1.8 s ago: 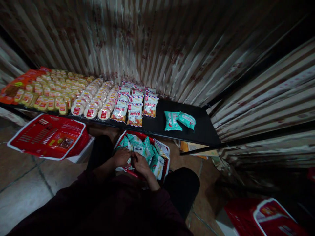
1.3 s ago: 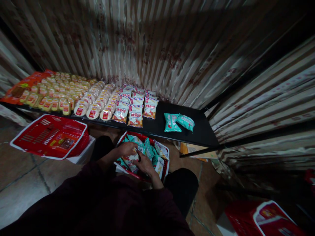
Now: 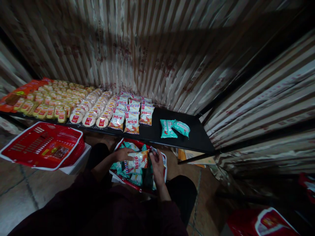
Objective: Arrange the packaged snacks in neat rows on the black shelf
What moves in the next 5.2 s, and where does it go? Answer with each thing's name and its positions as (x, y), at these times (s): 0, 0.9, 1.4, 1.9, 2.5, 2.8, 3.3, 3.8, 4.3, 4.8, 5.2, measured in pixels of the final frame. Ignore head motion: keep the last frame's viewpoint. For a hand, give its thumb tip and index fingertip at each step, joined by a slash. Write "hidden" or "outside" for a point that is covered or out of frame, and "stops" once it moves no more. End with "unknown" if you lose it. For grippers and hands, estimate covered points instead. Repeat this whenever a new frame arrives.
white snack packet with striped edges: (136, 161) (142, 153) (141, 153) (146, 149) (144, 149) (139, 148) (139, 148) (141, 148) (146, 152) (148, 151) (147, 146)
left hand: (134, 161)/(137, 156) (137, 146)/(138, 145) (140, 142)/(140, 144) (139, 142)/(137, 140) (145, 147)/(145, 145) (141, 147)/(141, 145) (141, 147)/(141, 145) (144, 148)/(143, 146) (142, 150)/(142, 145) (143, 155)/(142, 145) (141, 152)/(141, 141)
right hand: (151, 154)/(154, 150) (148, 157)/(147, 159) (145, 159)/(146, 152) (151, 154)/(152, 148) (141, 159)/(145, 150) (143, 159)/(144, 151) (144, 159)/(145, 151) (138, 160)/(145, 150) (146, 161)/(150, 153) (152, 158)/(153, 151) (149, 152)/(152, 146)

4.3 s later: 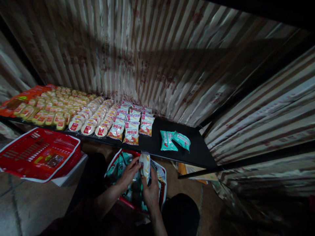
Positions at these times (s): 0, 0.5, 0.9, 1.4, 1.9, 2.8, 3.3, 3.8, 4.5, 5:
white snack packet with striped edges: (145, 166) (147, 165) (147, 159) (148, 155) (150, 146) (152, 135) (150, 132) (148, 131) stops
left hand: (141, 164)/(141, 158) (141, 169)/(141, 157) (140, 166)/(140, 154) (141, 160)/(142, 154) (141, 153)/(143, 146) (144, 146)/(146, 137) (145, 144)/(147, 136) (146, 144)/(147, 134) (146, 143)/(148, 133) (147, 140)/(150, 131)
right hand: (144, 176)/(149, 166) (151, 173)/(152, 165) (149, 166)/(151, 159) (150, 161)/(152, 155) (153, 153)/(155, 148) (154, 140)/(155, 137) (153, 136)/(154, 133) (150, 136)/(151, 133) (155, 124)/(155, 123) (157, 123)/(156, 122)

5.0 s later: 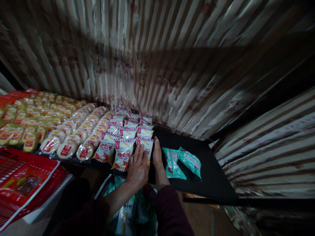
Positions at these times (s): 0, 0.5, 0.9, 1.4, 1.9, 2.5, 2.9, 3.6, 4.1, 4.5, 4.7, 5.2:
white snack packet with striped edges: (144, 150) (145, 149) (144, 148) (142, 150) (140, 165) (141, 160) (142, 159) (140, 150) stops
white snack packet with striped edges: (123, 154) (123, 154) (123, 154) (123, 154) (116, 165) (121, 162) (122, 160) (124, 151) stops
left hand: (144, 166)/(147, 152) (150, 157)/(151, 145) (148, 156)/(150, 145) (148, 167)/(151, 155) (138, 187)/(144, 172) (125, 182)/(122, 165) (122, 178)/(120, 163) (127, 163)/(125, 150) (128, 162)/(126, 150) (131, 166)/(130, 153) (135, 172)/(136, 159) (133, 171)/(136, 158)
right hand: (157, 140)/(155, 136) (161, 128)/(154, 126) unknown

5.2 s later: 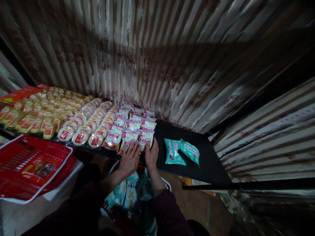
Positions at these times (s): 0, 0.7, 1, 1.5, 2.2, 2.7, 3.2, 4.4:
teal snack packet: (174, 152) (174, 152) (174, 152) (174, 152) (174, 152) (172, 150) (168, 150) (167, 153)
left hand: (139, 157)/(141, 146) (136, 156)/(139, 145) (136, 157)/(138, 146) (139, 163)/(145, 152) (159, 171)/(163, 160) (172, 166)/(171, 155) (167, 167)/(166, 156) (155, 186)/(157, 180)
right hand: (149, 143)/(154, 138) (148, 144)/(154, 139) (148, 144)/(154, 139) (148, 149)/(151, 142) (181, 160)/(187, 156) (178, 157)/(180, 155) (174, 157)/(174, 154) (162, 183)/(156, 185)

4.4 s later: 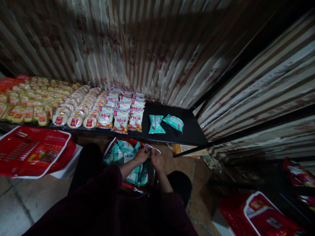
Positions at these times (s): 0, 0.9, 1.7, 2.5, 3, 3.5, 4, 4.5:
white snack packet with striped edges: hidden (141, 151) (139, 151) (131, 148) (130, 150) (133, 149) (132, 153) (130, 148)
left hand: (148, 152)/(149, 149) (136, 148)/(138, 146) (138, 147)/(138, 146) (131, 153)/(131, 146) (129, 152)/(129, 146) (128, 151)/(129, 146) (130, 147)/(131, 145) (129, 138)/(129, 138)
right hand: (153, 148)/(149, 151) (141, 155)/(143, 146) unknown

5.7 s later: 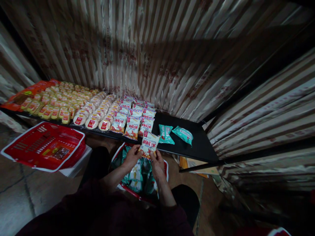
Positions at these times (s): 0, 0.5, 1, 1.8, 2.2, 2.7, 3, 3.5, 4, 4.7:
white snack packet with striped edges: (149, 146) (149, 142) (161, 139) (150, 134) (147, 131) (148, 130) stops
left hand: (145, 151)/(143, 147) (142, 149)/(141, 145) (137, 158)/(140, 157) (139, 147)/(142, 139) (142, 144)/(145, 135) stops
right hand: (151, 152)/(152, 147) (151, 149)/(152, 144) (163, 146)/(163, 142) (152, 139)/(153, 135) (151, 137)/(151, 134) (150, 136)/(154, 132) (149, 134)/(156, 130) (146, 133)/(155, 130) (149, 133)/(156, 130) (148, 131)/(155, 128)

